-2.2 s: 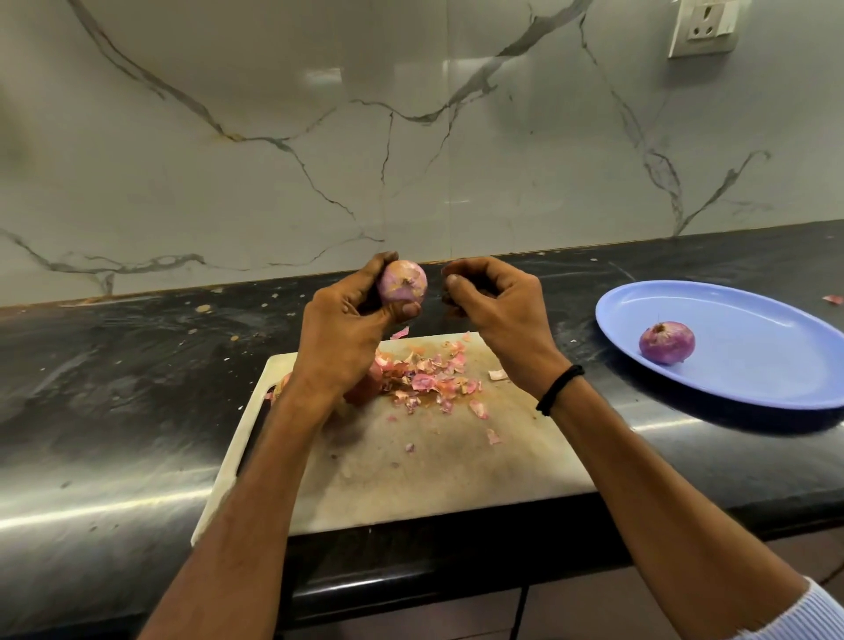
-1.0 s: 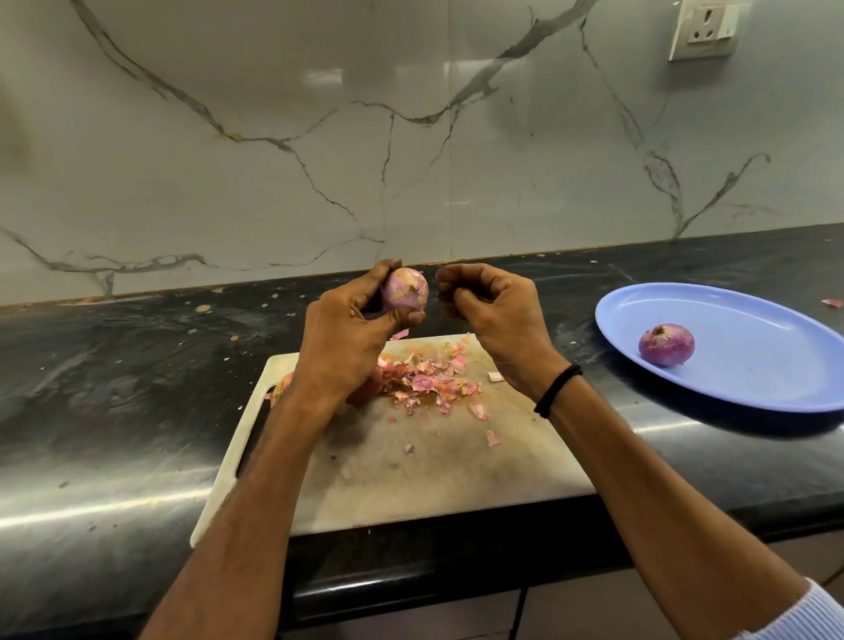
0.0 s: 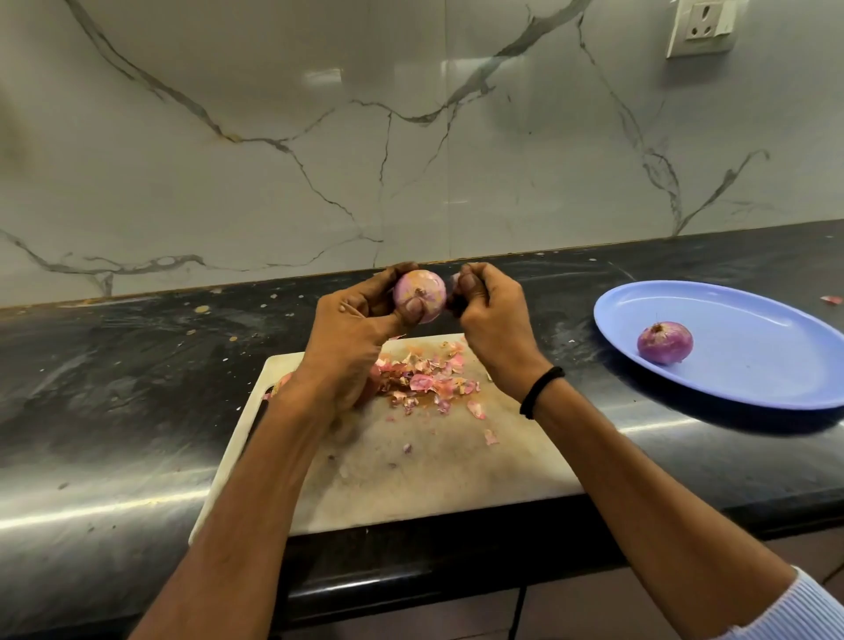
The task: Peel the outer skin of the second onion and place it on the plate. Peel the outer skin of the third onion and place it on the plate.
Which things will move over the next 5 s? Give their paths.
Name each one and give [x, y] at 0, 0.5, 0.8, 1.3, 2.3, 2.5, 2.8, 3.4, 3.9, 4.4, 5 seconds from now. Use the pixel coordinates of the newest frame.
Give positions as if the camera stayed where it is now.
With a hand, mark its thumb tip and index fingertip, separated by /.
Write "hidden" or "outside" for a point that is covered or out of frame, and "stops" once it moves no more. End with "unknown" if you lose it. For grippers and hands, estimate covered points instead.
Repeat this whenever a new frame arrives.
pale purple onion: [419, 296] [405, 288] [410, 295] [411, 295] [733, 312] [743, 350] [738, 350] [730, 351] stops
left hand: [423, 314]/[415, 271] [401, 286]/[402, 269] [392, 282]/[407, 281] [385, 281]/[402, 304] [472, 318]/[468, 313] [474, 337]/[464, 326] [461, 343]/[456, 326] [393, 354]/[391, 331] [384, 348]/[378, 327] [389, 346]/[385, 332] [326, 325]/[325, 329]
right hand: [463, 280]/[451, 285] [430, 292]/[436, 277] [414, 308]/[424, 277] [439, 290]/[437, 285] [702, 324]/[724, 300] [740, 346]/[745, 364] [722, 322]/[740, 298] [416, 361]/[413, 353] [401, 352]/[398, 346] [402, 356]/[400, 348] [402, 346]/[393, 335]

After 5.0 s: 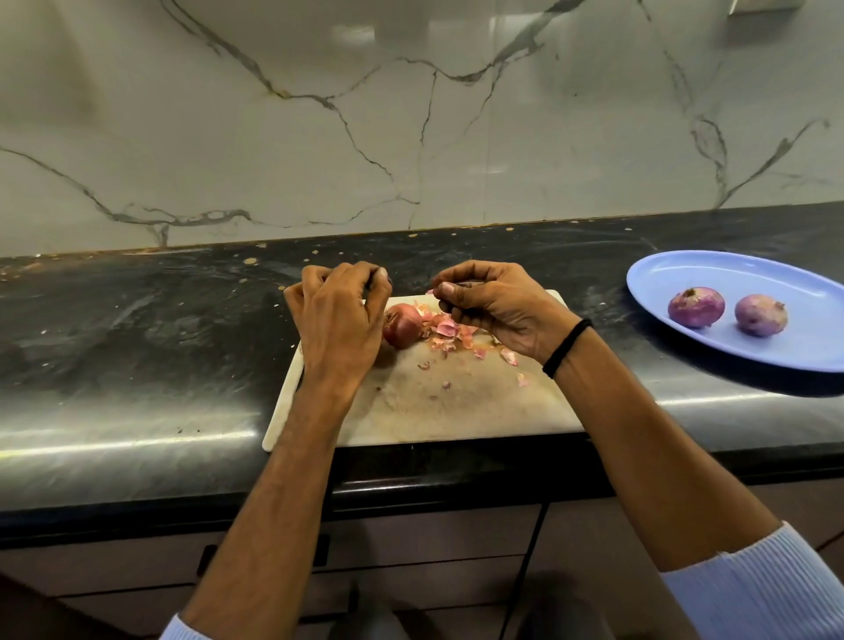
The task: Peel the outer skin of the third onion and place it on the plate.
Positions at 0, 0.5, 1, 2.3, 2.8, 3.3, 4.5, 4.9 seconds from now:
small reddish onion: [402, 326] [403, 321] [405, 300] [435, 294] [432, 285] [431, 274] [433, 280] [432, 286]
left hand: [380, 269]/[376, 276] [422, 331]/[393, 287] [415, 316]/[392, 272] [413, 293]/[419, 265] [383, 270]/[380, 260] [364, 263]/[364, 264] [407, 284]/[409, 261] [399, 284]/[408, 274]
right hand: [445, 293]/[437, 284] [453, 291]/[445, 283] [457, 287]/[448, 279] [432, 281]/[414, 278] [437, 271]/[425, 272] [447, 257]/[421, 268] [441, 265]/[420, 267] [443, 281]/[424, 267]

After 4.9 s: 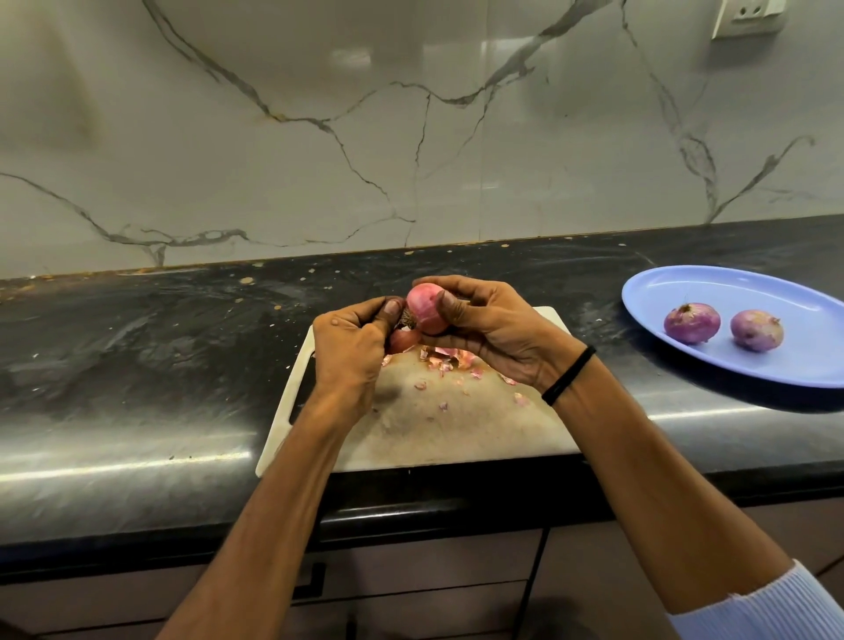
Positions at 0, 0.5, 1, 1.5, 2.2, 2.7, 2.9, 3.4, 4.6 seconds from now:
small reddish onion: [427, 307] [430, 303] [419, 289] [427, 291] [451, 288] [465, 282] [447, 286] [435, 290] [432, 303]
left hand: [395, 304]/[404, 294] [428, 324]/[417, 266] [409, 299]/[405, 266] [425, 305]/[414, 269] [381, 283]/[379, 268] [430, 310]/[393, 258] [431, 311]/[413, 261] [428, 309]/[418, 259] [398, 295]/[380, 252]
right hand: [439, 301]/[419, 288] [445, 301]/[430, 292] [458, 291]/[447, 287] [452, 274]/[429, 278] [460, 262]/[440, 281] [478, 249]/[453, 277] [459, 258]/[434, 285] [455, 273]/[435, 282] [442, 306]/[429, 282]

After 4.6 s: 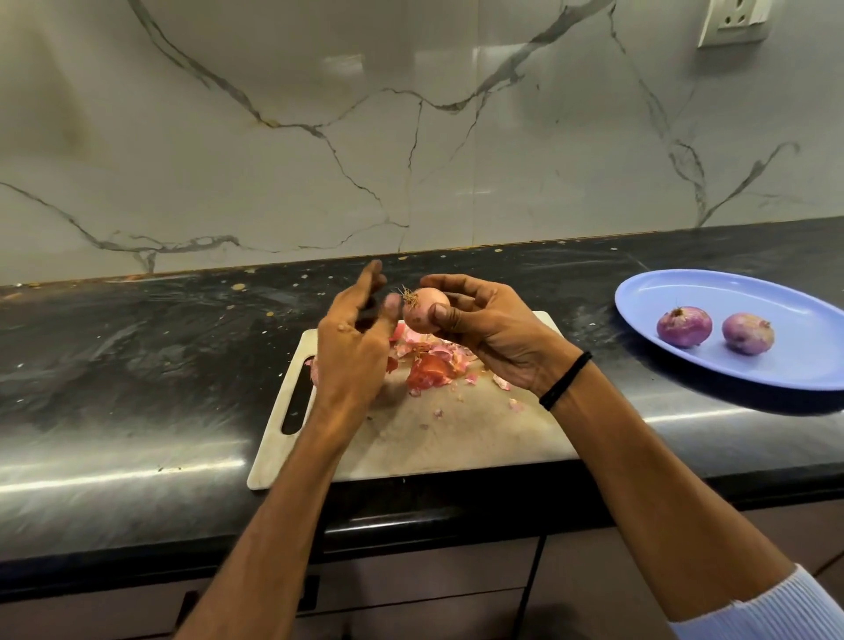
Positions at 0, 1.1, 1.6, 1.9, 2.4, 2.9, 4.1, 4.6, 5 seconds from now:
small reddish onion: [426, 309] [420, 310] [431, 301] [427, 304] [440, 285] [454, 272] [417, 266] [419, 290] [411, 306]
left hand: [391, 302]/[373, 259] [389, 298]/[394, 287] [408, 300]/[403, 301] [406, 290]/[402, 294] [414, 276]/[418, 289] [401, 281]/[419, 295] [401, 267]/[392, 246] [398, 280]/[398, 267] [385, 283]/[394, 279]
right hand: [436, 313]/[422, 288] [429, 310]/[411, 293] [446, 284]/[418, 298] [443, 278]/[412, 300] [451, 237]/[418, 285] [473, 232]/[437, 278] [435, 270]/[426, 247] [419, 314]/[421, 266] [408, 327]/[418, 282]

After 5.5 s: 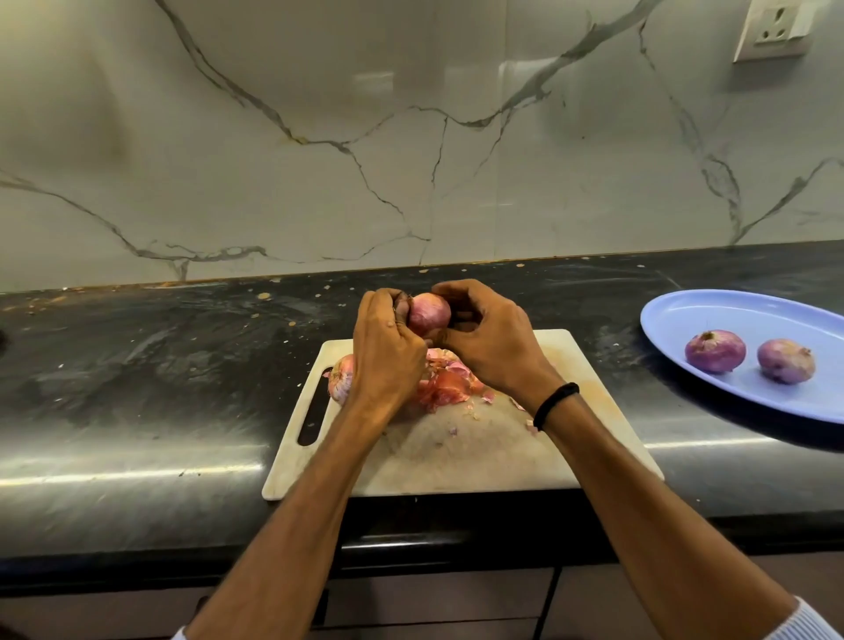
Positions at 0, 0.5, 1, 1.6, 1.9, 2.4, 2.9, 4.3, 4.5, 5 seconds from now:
small reddish onion: [429, 314] [440, 310] [437, 311] [453, 302] [449, 313] [447, 313] [449, 306] [448, 301] stops
left hand: [397, 309]/[408, 306] [423, 298]/[416, 286] [406, 295]/[412, 296] [430, 305]/[428, 280] [423, 310]/[425, 295] [407, 319]/[420, 304] [416, 303]/[424, 289] [410, 295]/[415, 289] [436, 302]/[429, 282] [424, 305]/[431, 299]
right hand: [423, 337]/[437, 287] [419, 341]/[439, 285] [421, 343]/[431, 292] [434, 336]/[451, 282] [429, 348]/[443, 291] [427, 346]/[434, 288] [441, 335]/[443, 285] [431, 335]/[449, 277] [430, 338]/[457, 286] [425, 333]/[462, 284]

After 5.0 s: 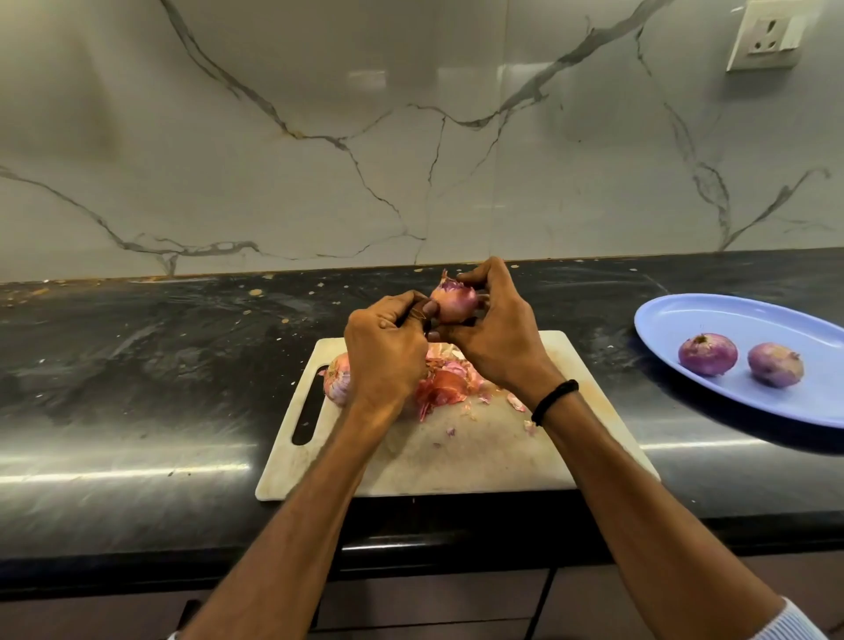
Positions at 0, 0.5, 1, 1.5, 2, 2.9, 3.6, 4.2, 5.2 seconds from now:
small reddish onion: [454, 301] [451, 303] [438, 313] [437, 309] [439, 309] [438, 316] [438, 323] [439, 324] [446, 309]
right hand: [424, 332]/[462, 283] [436, 331]/[453, 276] [430, 336]/[436, 292] [431, 334]/[439, 290] [432, 337]/[440, 286] [431, 344]/[437, 295] [433, 346]/[434, 304] [434, 349]/[434, 307] [428, 340]/[439, 282]

